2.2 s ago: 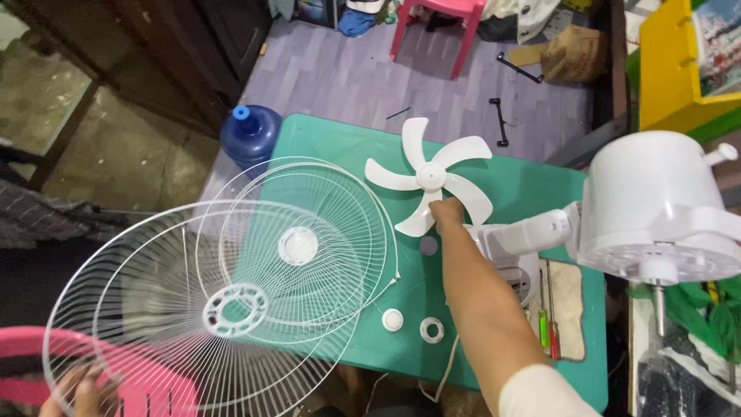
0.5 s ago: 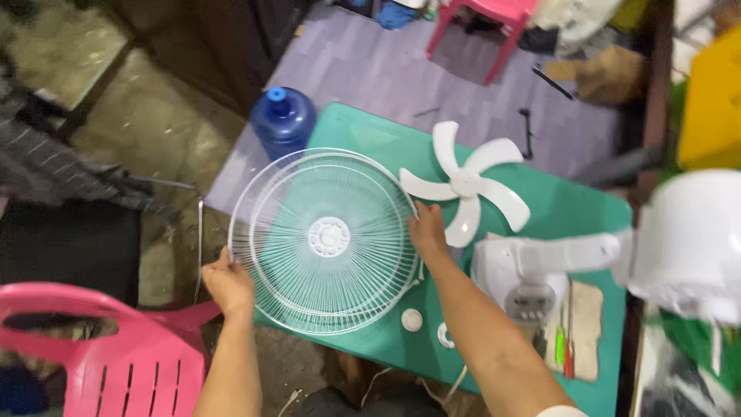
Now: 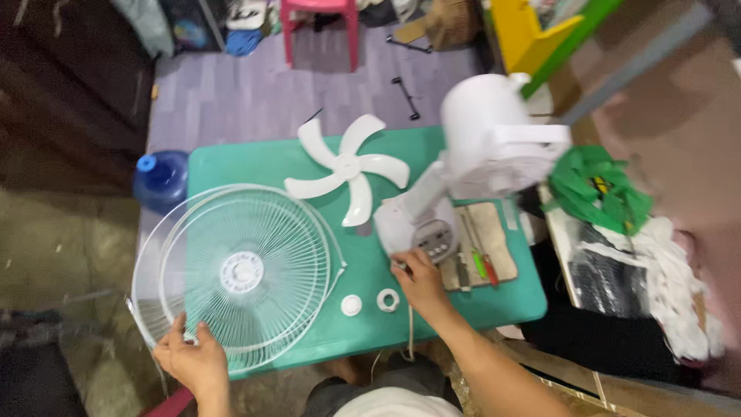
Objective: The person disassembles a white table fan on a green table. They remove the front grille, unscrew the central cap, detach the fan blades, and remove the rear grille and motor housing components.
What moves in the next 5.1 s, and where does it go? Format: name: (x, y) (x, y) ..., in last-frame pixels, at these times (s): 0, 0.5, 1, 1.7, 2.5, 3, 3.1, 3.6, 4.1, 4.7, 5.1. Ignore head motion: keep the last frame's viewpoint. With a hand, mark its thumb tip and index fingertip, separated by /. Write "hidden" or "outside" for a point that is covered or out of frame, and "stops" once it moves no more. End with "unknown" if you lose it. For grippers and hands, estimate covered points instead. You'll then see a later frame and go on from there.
white wire rear fan grille: (235, 276) (247, 263) stops
white table fan body with motor housing: (475, 162) (475, 162) (475, 162) (475, 162) (496, 136) (495, 135) (494, 135) (484, 142) (490, 138) (493, 143) (508, 142)
left hand: (204, 325)/(183, 319) (330, 238)/(330, 238) (417, 221)/(413, 223) (441, 212)/(430, 198) (458, 153)/(454, 134) (451, 149)/(452, 133) (449, 149)/(451, 133) (433, 144)/(436, 129) (442, 141)/(437, 120) (482, 194)/(456, 185) (488, 204)/(472, 212)
right hand: (394, 269)/(393, 256) (486, 252)/(477, 258) (517, 227)/(508, 242) (520, 211)/(509, 201) (525, 158)/(530, 131) (523, 157)/(527, 134) (522, 157)/(526, 136) (507, 179)/(518, 165) (508, 181)/(520, 163) (506, 187)/(513, 174) (515, 174)/(518, 161)

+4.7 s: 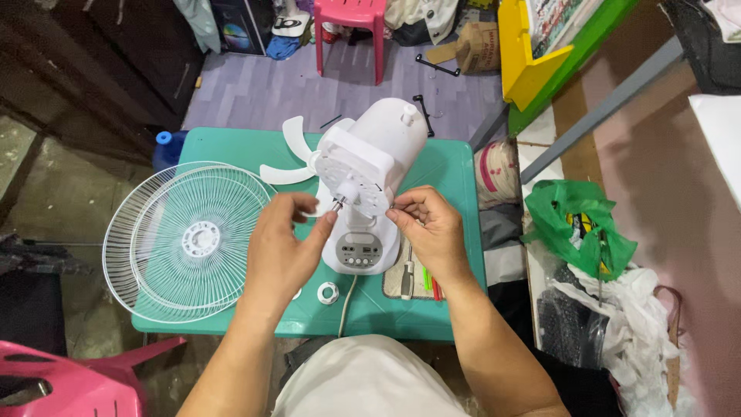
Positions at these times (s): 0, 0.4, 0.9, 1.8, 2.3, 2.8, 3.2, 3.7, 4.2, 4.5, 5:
white table fan body with motor housing: (365, 171) (371, 173) (379, 172) (372, 170) (381, 175) (396, 186) (392, 187) (386, 184) (391, 185) (395, 179) (407, 182)
left hand: (333, 217)/(313, 205) (337, 227)/(325, 231) (333, 224)/(326, 233) (379, 229)/(305, 150) (395, 218)/(323, 140) (392, 228)/(352, 157) (358, 195)/(352, 176) (351, 196)/(344, 180) (354, 202)/(346, 185) (366, 214)/(355, 191) (377, 218)/(365, 203)
right hand: (390, 213)/(397, 202) (407, 202)/(411, 191) (429, 161)/(434, 132) (442, 142)/(416, 102) (429, 138)/(402, 108) (448, 130)/(412, 109) (455, 131)/(428, 124) (445, 164)/(441, 142) (434, 158)/(424, 140) (417, 219)/(428, 199) (408, 221)/(430, 208)

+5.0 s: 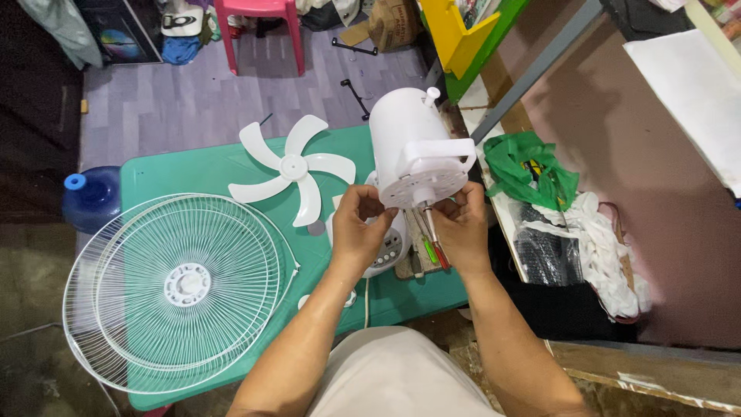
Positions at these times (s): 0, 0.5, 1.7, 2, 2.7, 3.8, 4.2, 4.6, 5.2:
white table fan body with motor housing: (415, 164) (415, 166) (397, 161) (390, 163) (389, 168) (388, 171) (377, 167) (372, 161) (340, 153)
left hand: (394, 211)/(378, 198) (399, 213)/(385, 202) (395, 218)/(380, 207) (373, 214)/(357, 180) (369, 194)/(348, 129) (346, 155)/(360, 140) (336, 151)/(346, 135) (349, 154)/(342, 133) (324, 179)/(321, 164)
right hand: (426, 204)/(446, 185) (426, 209)/(448, 189) (404, 202)/(470, 138) (399, 200)/(452, 138) (399, 215)/(462, 129) (408, 215)/(413, 203) (388, 207)/(396, 185) (389, 203)/(396, 190) (389, 195)/(391, 188)

